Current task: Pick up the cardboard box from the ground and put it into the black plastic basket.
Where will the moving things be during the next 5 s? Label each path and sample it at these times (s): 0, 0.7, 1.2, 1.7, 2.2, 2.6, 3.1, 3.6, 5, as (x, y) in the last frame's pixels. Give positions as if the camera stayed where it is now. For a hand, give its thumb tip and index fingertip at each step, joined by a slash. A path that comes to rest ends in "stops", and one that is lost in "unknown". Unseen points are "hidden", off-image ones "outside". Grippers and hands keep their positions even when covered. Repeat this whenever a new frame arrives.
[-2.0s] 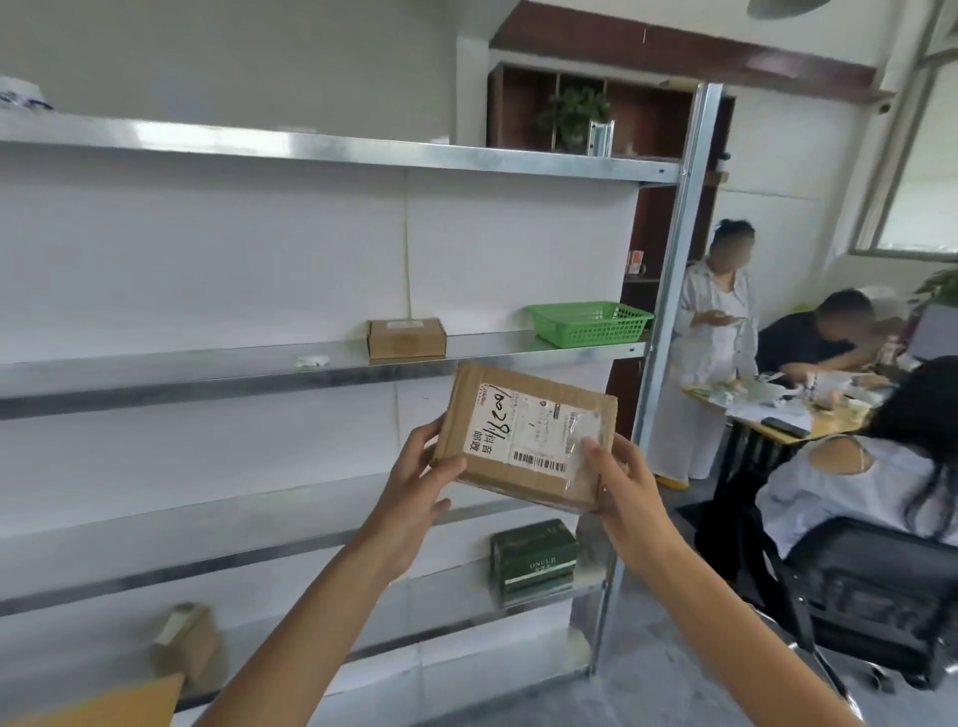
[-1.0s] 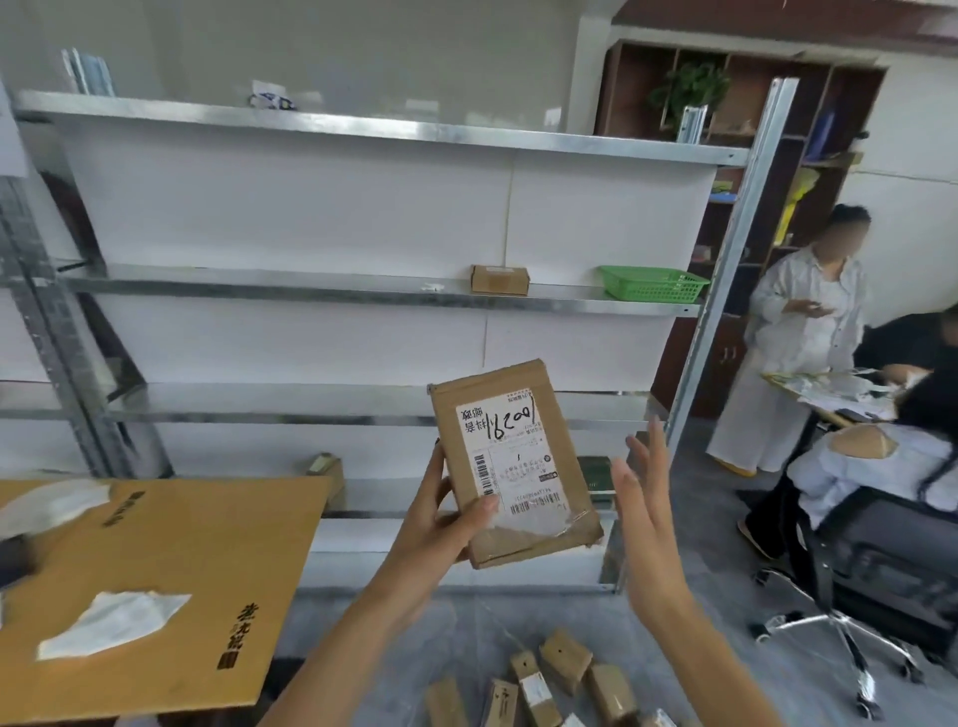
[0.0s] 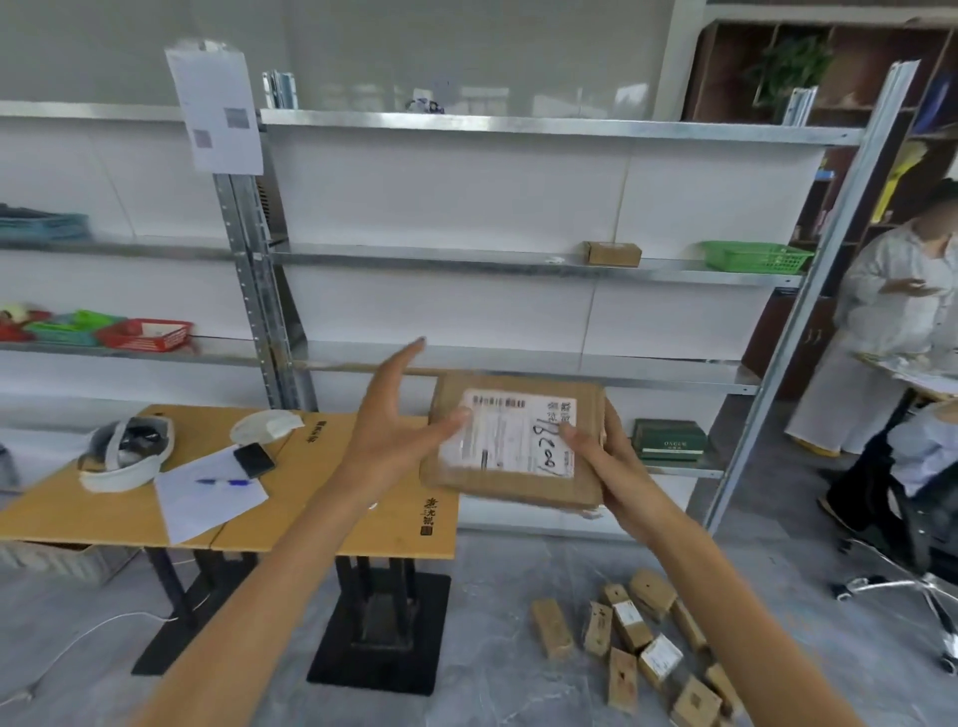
flat cardboard box marked 100291: (516, 439) (339, 562) outside outside (77, 655) outside outside outside hidden
left hand: (475, 413)/(426, 331) (294, 577)/(301, 521) outside outside (32, 649)/(28, 647) outside outside outside (92, 382)/(100, 358)
right hand: (557, 432)/(577, 387) (406, 569)/(405, 502) outside outside/(53, 668) (106, 648)/(151, 638) outside outside outside (161, 369)/(154, 366)

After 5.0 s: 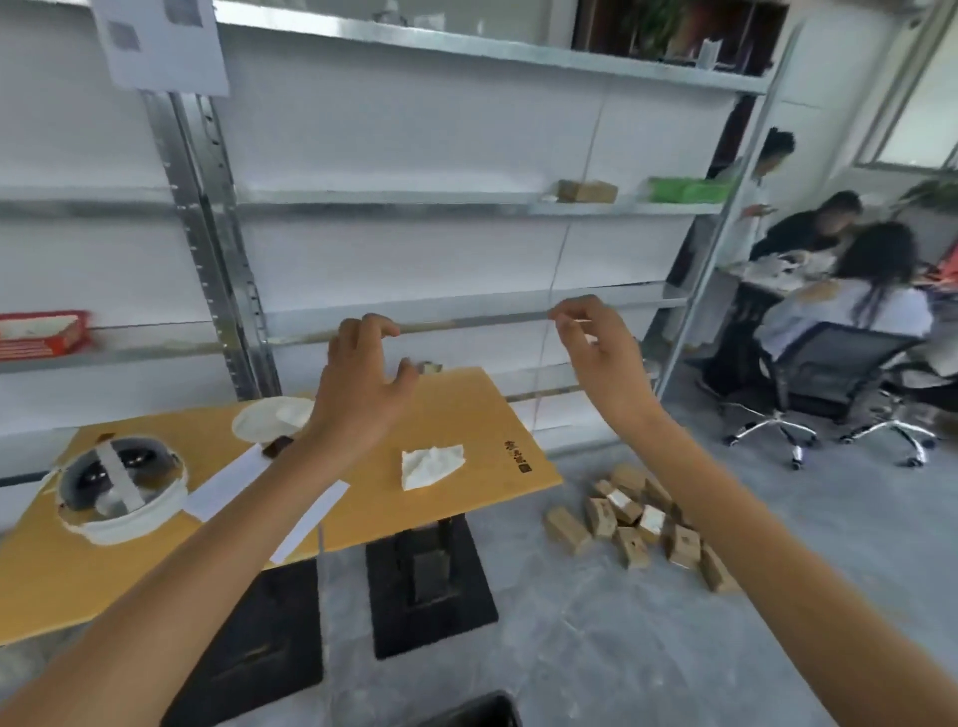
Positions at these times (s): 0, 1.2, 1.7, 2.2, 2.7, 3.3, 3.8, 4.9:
cardboard box marked 786: (629, 480) (629, 480) (629, 480) (629, 480) (629, 480) (629, 480) (629, 474) (750, 253)
left hand: (410, 355)/(397, 327) (928, 371)/(937, 357) (791, 324)/(798, 314) (699, 312)/(703, 308) (695, 317)/(699, 315) (639, 415)/(637, 418) (622, 477)/(616, 471) (740, 255)/(733, 240)
right hand: (561, 317)/(547, 316) outside (934, 371)/(909, 379) (809, 357)/(796, 362) (771, 344)/(761, 348) (686, 439)/(679, 436) (645, 488)/(641, 484) (778, 252)/(775, 249)

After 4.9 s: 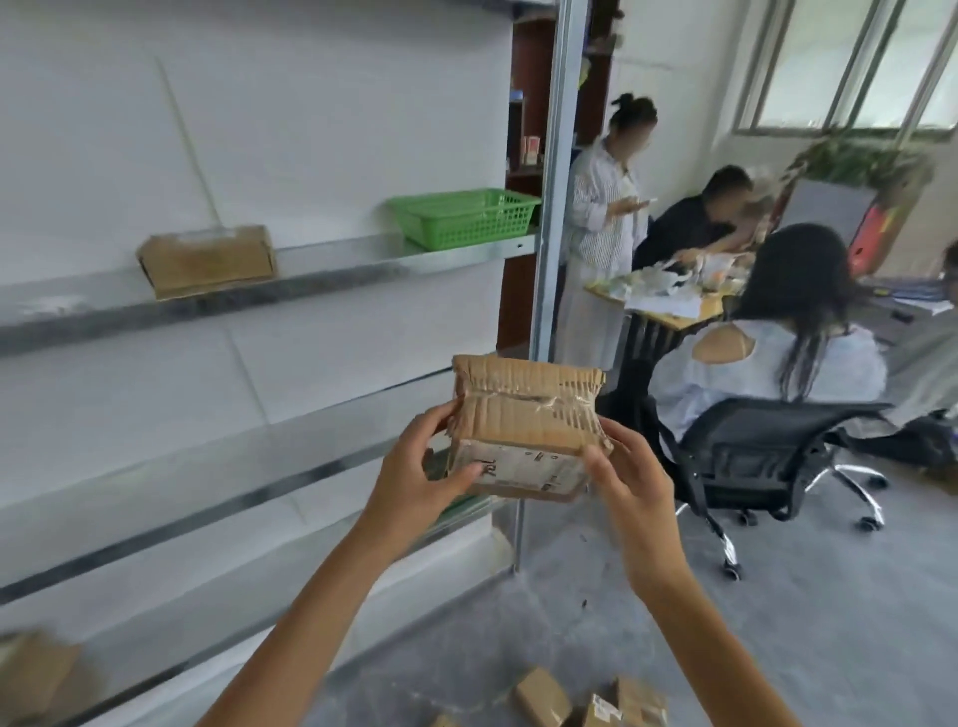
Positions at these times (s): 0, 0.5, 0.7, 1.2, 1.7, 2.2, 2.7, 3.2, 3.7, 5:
cardboard box marked 786: (525, 426) (346, 660) outside hidden hidden hidden hidden hidden hidden hidden
left hand: (484, 460)/(467, 404) (170, 711)/(192, 625) outside unknown
right hand: (584, 449)/(584, 421) outside/(432, 648) outside unknown

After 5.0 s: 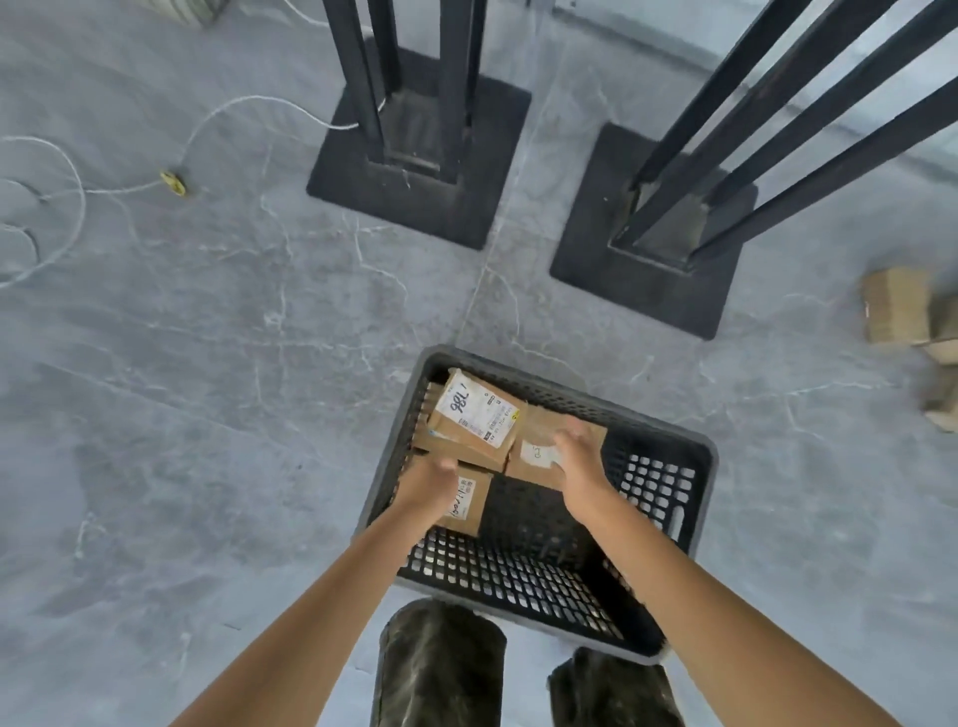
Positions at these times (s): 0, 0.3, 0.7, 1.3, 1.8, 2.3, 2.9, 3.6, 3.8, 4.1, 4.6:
left hand: (446, 465)/(455, 466) (530, 291)/(551, 273) unknown
right hand: (548, 434)/(560, 415) (690, 271)/(681, 242) unknown

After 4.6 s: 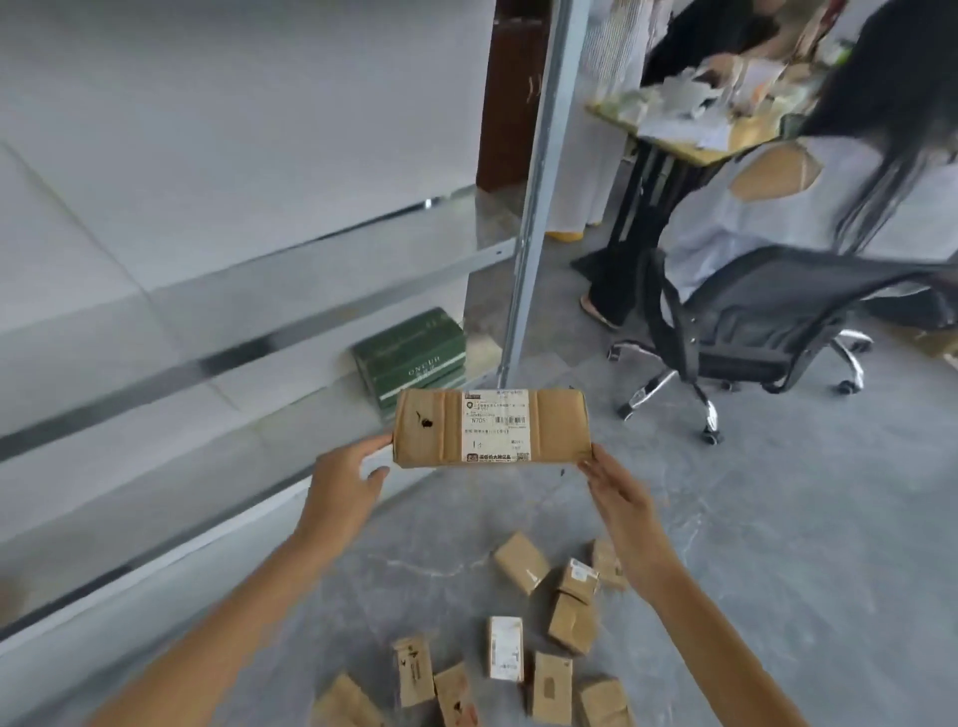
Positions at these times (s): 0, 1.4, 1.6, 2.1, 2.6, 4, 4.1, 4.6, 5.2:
long narrow cardboard box with white label: (493, 427) hidden hidden hidden hidden hidden hidden outside outside

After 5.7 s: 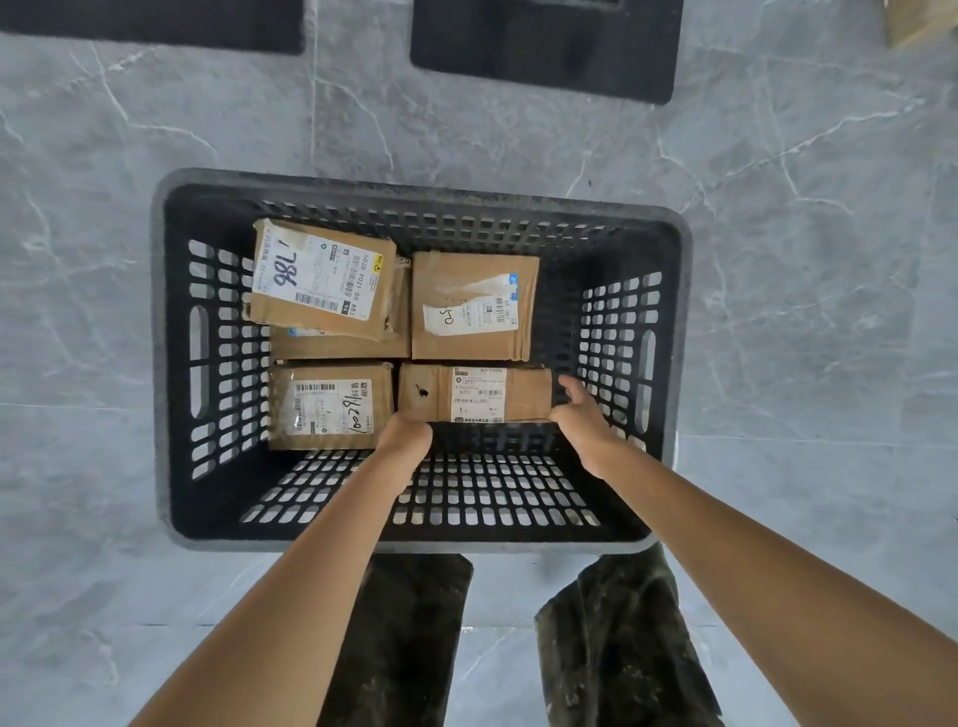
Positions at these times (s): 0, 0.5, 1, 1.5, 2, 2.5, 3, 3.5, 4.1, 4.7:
left hand: (419, 427)/(423, 416) (456, 163)/(485, 182) unknown
right hand: (550, 415)/(559, 377) (724, 286)/(666, 248) unknown

